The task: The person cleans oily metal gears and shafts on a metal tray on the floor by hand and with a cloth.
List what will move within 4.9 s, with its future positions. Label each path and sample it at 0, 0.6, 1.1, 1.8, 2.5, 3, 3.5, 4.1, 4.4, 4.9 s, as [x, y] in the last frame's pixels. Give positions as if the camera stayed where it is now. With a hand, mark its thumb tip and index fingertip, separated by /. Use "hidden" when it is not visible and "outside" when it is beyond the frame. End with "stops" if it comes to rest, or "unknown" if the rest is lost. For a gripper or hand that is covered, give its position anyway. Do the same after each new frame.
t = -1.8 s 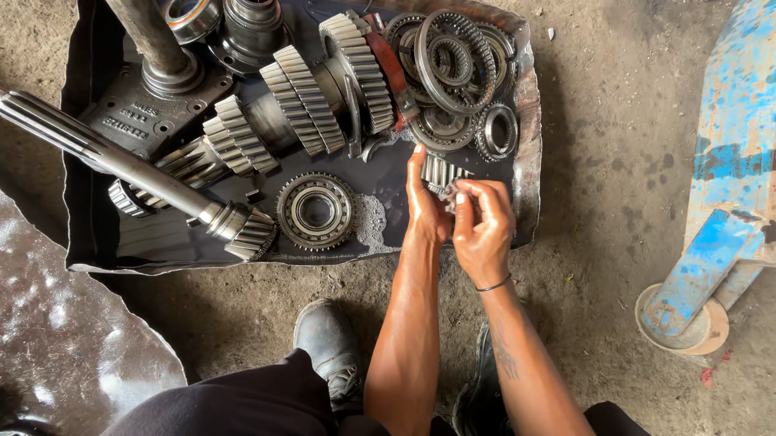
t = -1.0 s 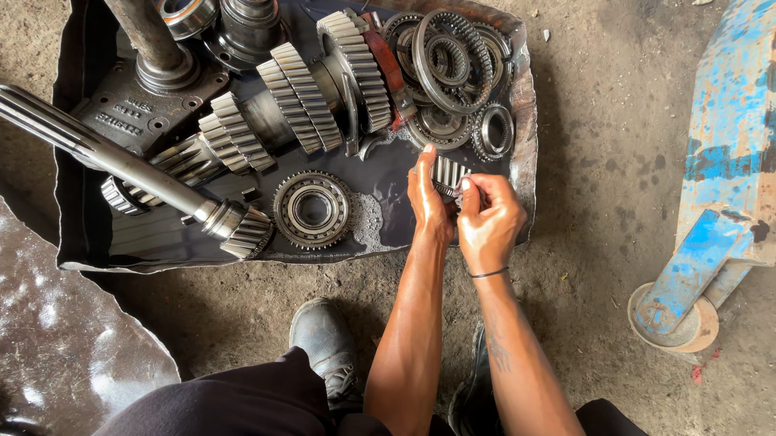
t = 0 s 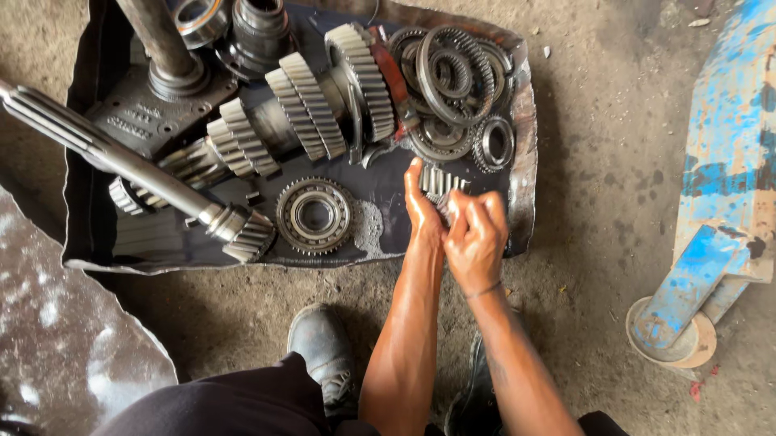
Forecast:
small helical steel gear: [443, 184] [434, 181] [441, 181] [436, 185] [433, 176] [425, 176] [422, 175] [426, 170] stops
small oily cloth rag: [449, 206] [446, 194] [454, 198] [450, 204] [480, 211] [476, 214] [455, 194] [473, 200] [454, 201] [450, 210]
left hand: [416, 157]/[438, 162] [416, 155]/[435, 160] [412, 155]/[441, 164] [413, 161]/[443, 166] [402, 150]/[446, 154] [382, 153]/[436, 156] [391, 151]/[429, 155] [396, 146]/[420, 146] [398, 143]/[424, 144] [401, 142]/[427, 146]
right hand: [460, 191]/[456, 179] [457, 183]/[457, 182] [462, 194]/[463, 183] [461, 191]/[458, 185] [510, 193]/[512, 192] [482, 198]/[501, 182] [463, 189]/[466, 183] [504, 175]/[503, 179] [465, 181]/[461, 181] [452, 181]/[454, 173]

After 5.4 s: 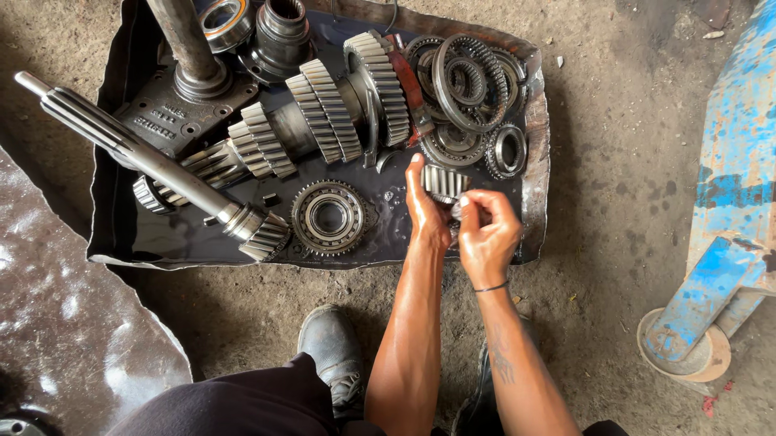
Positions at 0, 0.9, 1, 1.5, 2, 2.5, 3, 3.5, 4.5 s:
left hand: [415, 158]/[441, 166] [418, 160]/[443, 164] [419, 157]/[442, 163] [431, 161]/[445, 164] [435, 163]/[435, 173] [436, 163]/[431, 168] [435, 167]/[431, 174] [425, 165]/[429, 176] [425, 165]/[438, 170]

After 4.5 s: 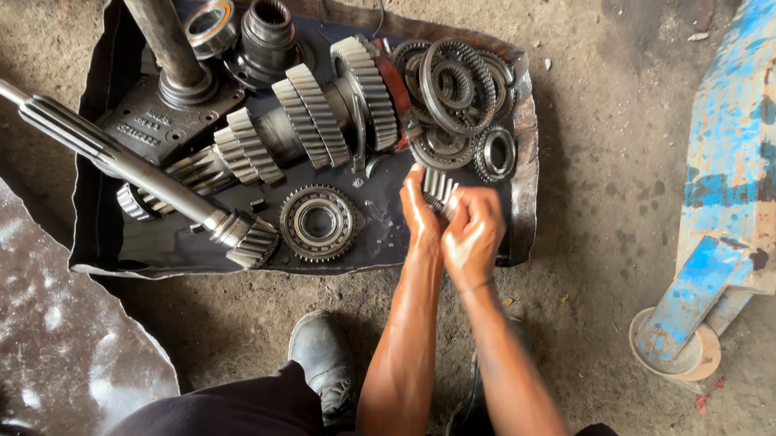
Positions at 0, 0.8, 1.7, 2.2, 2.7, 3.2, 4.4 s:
small helical steel gear: [438, 188] [446, 190] [431, 187] [430, 191] [433, 190] [439, 189] [451, 197]
small oily cloth rag: hidden hidden [451, 212] [446, 216] [448, 217] [459, 192] [472, 226]
left hand: [416, 166]/[430, 172] [419, 172]/[431, 178] [401, 168]/[446, 174] [403, 169]/[437, 175] [401, 171]/[436, 177] [412, 173]/[442, 178] [418, 174]/[431, 175]
right hand: [463, 196]/[459, 194] [467, 191]/[463, 191] [461, 208]/[461, 196] [458, 202]/[453, 199] [454, 214]/[451, 211] [468, 192]/[463, 189] [486, 198]/[487, 192]

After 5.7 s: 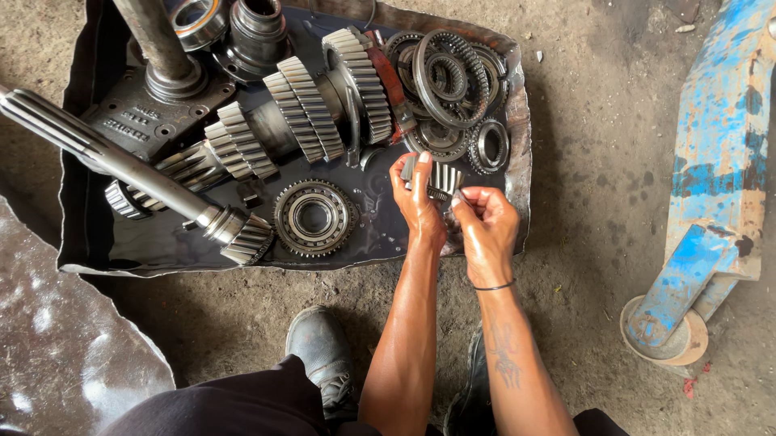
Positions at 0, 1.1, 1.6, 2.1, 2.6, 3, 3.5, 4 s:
small helical steel gear: [438, 178] [422, 171] [422, 169] [435, 169] [439, 177] stops
small oily cloth rag: [456, 219] [458, 209] [479, 203] [475, 207] [463, 196] stops
left hand: [422, 157]/[415, 156] [402, 149]/[398, 150] [402, 149]/[398, 149] [416, 147]/[412, 147] [419, 152]/[420, 149] [419, 154]/[417, 150] stops
right hand: [454, 201]/[462, 191] [496, 205]/[490, 197] [531, 199]/[533, 192] [506, 200]/[510, 181] [463, 186]/[475, 169] [461, 187]/[465, 182] [463, 194]/[465, 184] [458, 189]/[460, 185]

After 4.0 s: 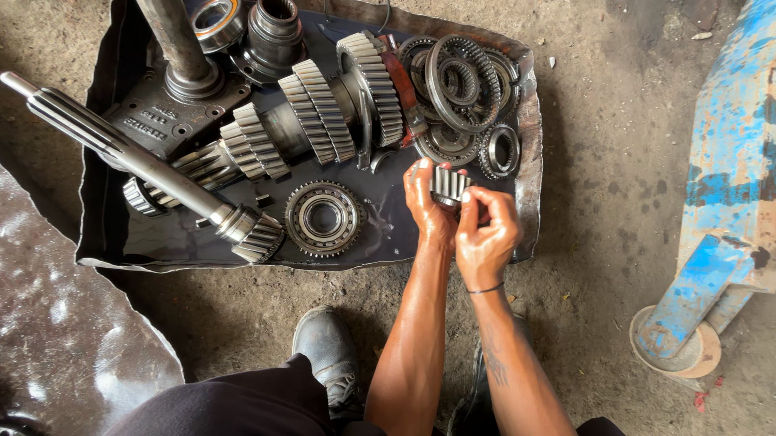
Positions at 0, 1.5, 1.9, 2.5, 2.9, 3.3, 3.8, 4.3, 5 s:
small helical steel gear: [449, 185] [438, 186] [438, 192] [432, 188] [433, 192] [437, 187] [439, 190] [432, 190] [444, 190]
small oily cloth rag: [468, 206] hidden hidden hidden hidden hidden hidden [455, 213] [464, 223]
left hand: [424, 161]/[425, 159] [413, 168]/[420, 172] [410, 171]/[426, 177] [404, 169]/[432, 177] [405, 173]/[430, 179] [408, 167]/[429, 172] [411, 172]/[433, 175] [402, 167]/[438, 170] [413, 171]/[441, 174]
right hand: [468, 196]/[471, 193] [459, 191]/[455, 187] [465, 203]/[462, 197] [456, 200]/[456, 192] [459, 196]/[456, 193] [464, 196]/[460, 193] [467, 193]/[462, 192] [467, 201]/[465, 194] [473, 191]/[468, 189]

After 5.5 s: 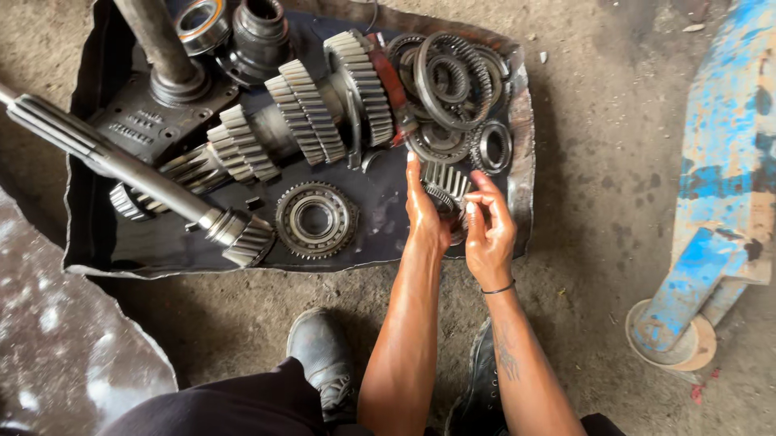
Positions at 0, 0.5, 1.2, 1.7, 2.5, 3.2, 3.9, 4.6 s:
small helical steel gear: [444, 188] [452, 189] [443, 193] [436, 195] [424, 188] [427, 188] [423, 192] [419, 190]
small oily cloth rag: [461, 225] [467, 206] [465, 216] [449, 200] [441, 212] [442, 201] [440, 204] [438, 207]
left hand: [410, 161]/[439, 168] [427, 163]/[451, 164] [414, 165]/[428, 167] [413, 167]/[422, 180] [394, 170]/[407, 169] [400, 169]/[413, 173] [400, 171]/[410, 175] [390, 170]/[405, 174]
right hand: [472, 203]/[468, 195] [474, 199]/[469, 196] [478, 196]/[475, 189] [457, 191]/[452, 188] [446, 203]/[445, 196] [449, 192]/[447, 192] [448, 193]/[444, 192] [438, 200]/[438, 193]

